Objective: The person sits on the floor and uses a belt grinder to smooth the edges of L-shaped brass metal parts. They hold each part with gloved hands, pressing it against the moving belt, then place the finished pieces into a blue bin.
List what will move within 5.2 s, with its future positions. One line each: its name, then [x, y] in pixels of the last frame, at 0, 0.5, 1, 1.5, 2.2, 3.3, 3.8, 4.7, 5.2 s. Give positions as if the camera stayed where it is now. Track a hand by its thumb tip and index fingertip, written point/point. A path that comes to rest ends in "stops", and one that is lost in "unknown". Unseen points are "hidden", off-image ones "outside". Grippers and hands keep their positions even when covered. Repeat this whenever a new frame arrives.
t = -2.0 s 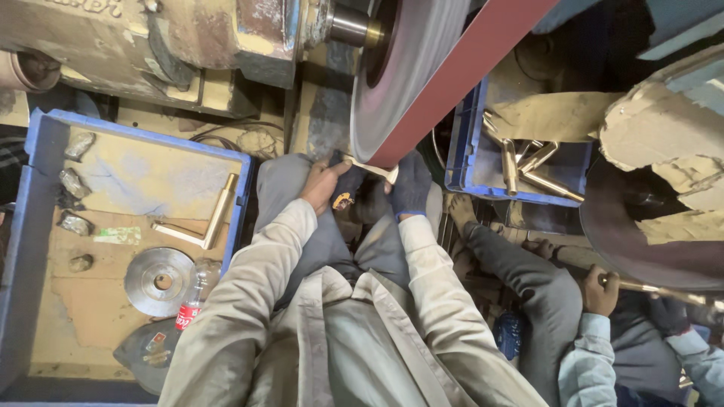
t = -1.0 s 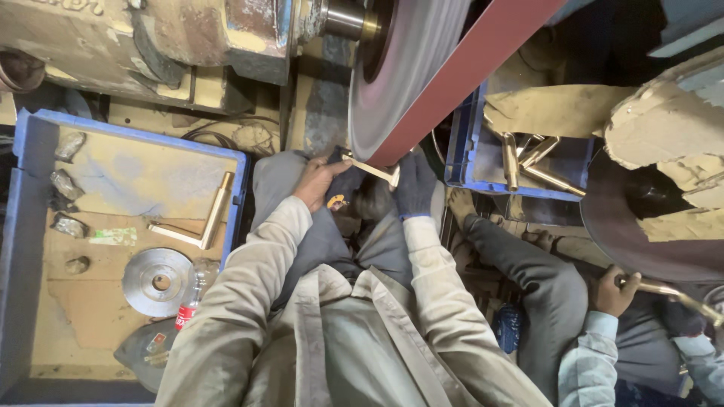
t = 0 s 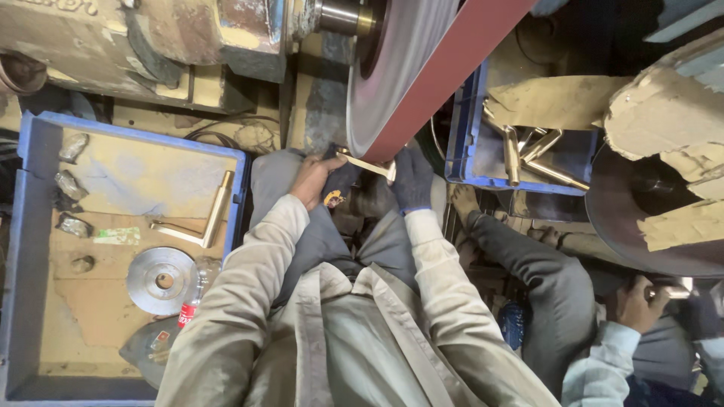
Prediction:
L-shaped brass part: [381, 171] [385, 174] [388, 198] [426, 239] [418, 203] [407, 191] [432, 221] [460, 237] [462, 239]
dark folded glove pad with orange label: [338, 181] [340, 186] [334, 209] [352, 233] [359, 219] [360, 198] [342, 225] [302, 243] [361, 232]
left hand: [342, 159]/[343, 164] [341, 163]/[333, 158] [341, 188]/[344, 173] [351, 222]/[355, 186] [372, 202]/[371, 201] [370, 179]/[367, 182] [345, 196]/[354, 196] [318, 255]/[303, 216] [381, 252]/[378, 206]
right hand: [392, 168]/[396, 153] [405, 155]/[400, 147] [395, 195]/[397, 182] [408, 248]/[417, 230] [439, 192]/[443, 172] [422, 162]/[422, 162] [430, 216]/[429, 203] [463, 243]/[459, 216] [463, 240]/[456, 220]

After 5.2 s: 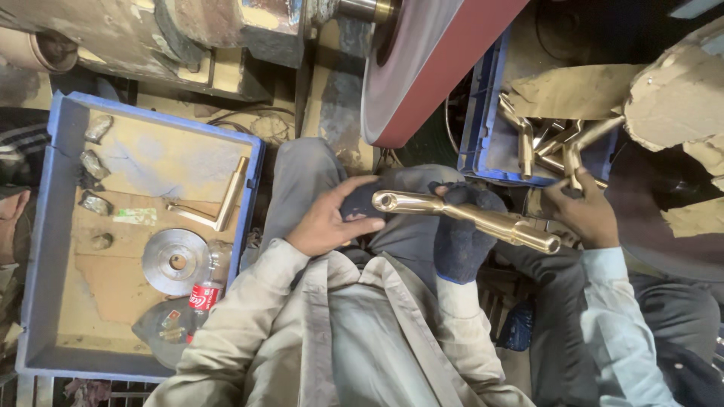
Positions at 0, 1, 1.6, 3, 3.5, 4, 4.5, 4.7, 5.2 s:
L-shaped brass part: [464, 214] [416, 177] [409, 178] [411, 167] [401, 157] [393, 158] [403, 159] [396, 157] [396, 158]
dark folded glove pad with orange label: [361, 205] [357, 167] [360, 164] [355, 166] [354, 163] [348, 164] stops
left hand: [381, 226]/[380, 180] [371, 169]/[374, 161] [373, 158]/[374, 155] [362, 159]/[367, 153] [361, 150]/[363, 153] [357, 151]/[357, 152] stops
right hand: [464, 213]/[458, 195] [431, 160]/[434, 152] [424, 155]/[427, 153] [430, 150]/[435, 146] [420, 140]/[425, 115] [417, 135]/[417, 130] [425, 143]/[432, 128] [422, 137]/[424, 125] [414, 140]/[417, 127]

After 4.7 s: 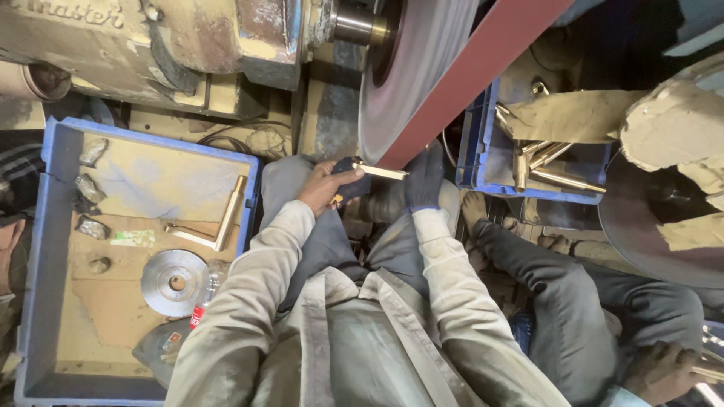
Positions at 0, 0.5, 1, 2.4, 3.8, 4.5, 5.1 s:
L-shaped brass part: [397, 175] [398, 178] [385, 171] [379, 172] [388, 227] [382, 229] [381, 231]
left hand: [360, 172]/[359, 175] [357, 174]/[359, 173] [356, 170]/[356, 171] [345, 154]/[346, 172] [362, 184]/[368, 175] [373, 182]/[379, 178] [362, 177]/[368, 175]
right hand: [421, 155]/[422, 143] [414, 159]/[416, 146] [397, 153]/[406, 135] [394, 156]/[395, 145] [411, 227]/[398, 228] [406, 232]/[389, 229] [406, 230]/[393, 231]

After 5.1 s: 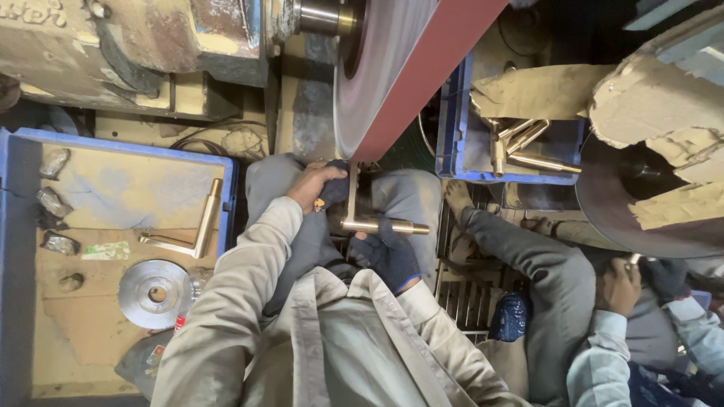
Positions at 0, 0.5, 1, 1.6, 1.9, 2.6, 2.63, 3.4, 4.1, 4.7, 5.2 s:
L-shaped brass part: [363, 225] [365, 212] [371, 191] [399, 271] [420, 279] [385, 202] [385, 200] [375, 175] [364, 170] [377, 183] [405, 275]
dark folded glove pad with orange label: [334, 185] [335, 185] [335, 189] [344, 250] [354, 256] [336, 188] [337, 187] [335, 177] [329, 174] [340, 178] [350, 244]
left hand: [341, 172]/[347, 170] [341, 167]/[346, 171] [337, 167]/[348, 176] [354, 237]/[365, 218] [366, 242]/[381, 215] [340, 170]/[349, 173] [339, 169]/[349, 172] [334, 158]/[343, 158] [325, 151]/[331, 153] [342, 158]/[346, 160] [362, 232]/[366, 205]
right hand: [389, 223]/[375, 225] [392, 209]/[380, 207] [396, 182]/[383, 185] [434, 256]/[414, 246] [454, 255]/[430, 238] [417, 191]/[397, 193] [416, 189]/[396, 190] [402, 165]/[382, 167] [388, 155]/[370, 153] [404, 171]/[390, 175] [446, 265]/[422, 247]

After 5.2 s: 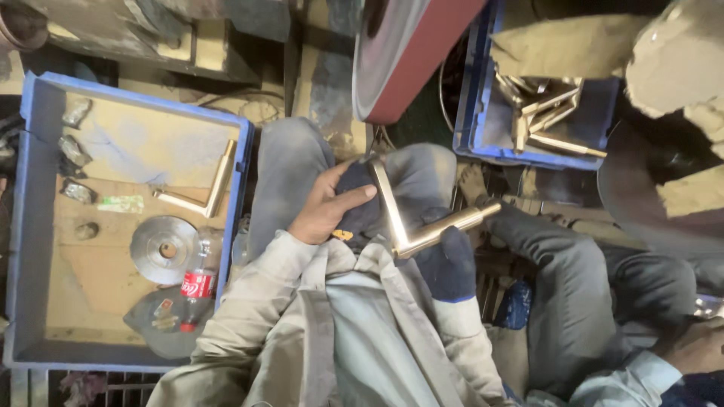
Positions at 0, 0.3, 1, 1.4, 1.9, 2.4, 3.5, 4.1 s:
L-shaped brass part: [412, 241] [425, 251] [408, 220] [393, 165] [388, 142] [384, 136] [397, 198] [397, 241]
dark folded glove pad with orange label: [359, 203] [366, 204] [353, 185] [350, 150] [350, 139] [352, 141] [356, 174] [340, 204]
left hand: [371, 191]/[378, 166] [382, 199]/[393, 157] [360, 166]/[371, 151] [353, 132]/[363, 139] [352, 117]/[361, 118] [346, 118]/[355, 123] [367, 156]/[369, 157] [349, 192]/[369, 150]
right hand: [455, 234]/[432, 216] [471, 224]/[442, 214] [453, 211]/[433, 196] [425, 155]/[406, 153] [420, 131]/[398, 132] [408, 121]/[390, 114] [428, 192]/[404, 187] [448, 245]/[432, 226]

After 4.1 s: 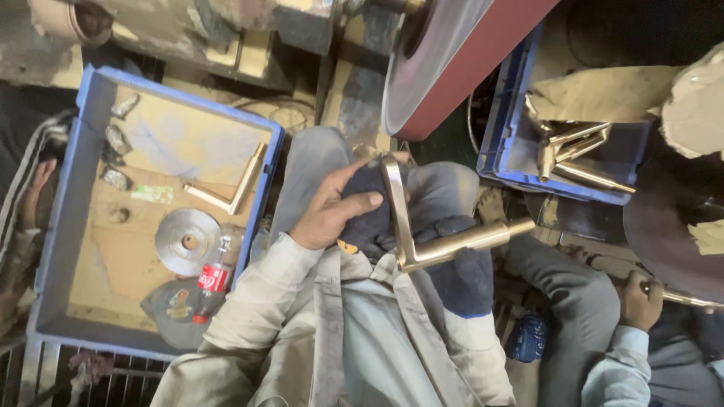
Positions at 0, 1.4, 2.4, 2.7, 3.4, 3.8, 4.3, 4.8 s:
L-shaped brass part: [420, 253] [433, 224] [405, 150] [404, 147] [407, 187] [369, 199] [312, 117] [170, 171]
dark folded glove pad with orange label: [366, 213] [370, 206] [373, 159] [372, 157] [353, 173] [358, 197] [251, 105] [132, 138]
left hand: [377, 202]/[399, 161] [374, 198]/[368, 179] [379, 137]/[388, 143] [376, 135]/[388, 141] [368, 167]/[365, 160] [375, 204]/[369, 187] [283, 105]/[271, 91] [146, 133]/[131, 127]
right hand: [470, 262]/[455, 241] [443, 218]/[437, 209] [430, 147]/[414, 146] [425, 140]/[411, 134] [399, 182]/[394, 185] [351, 219]/[363, 204] [384, 173]/[388, 164] [354, 179]/[356, 168]

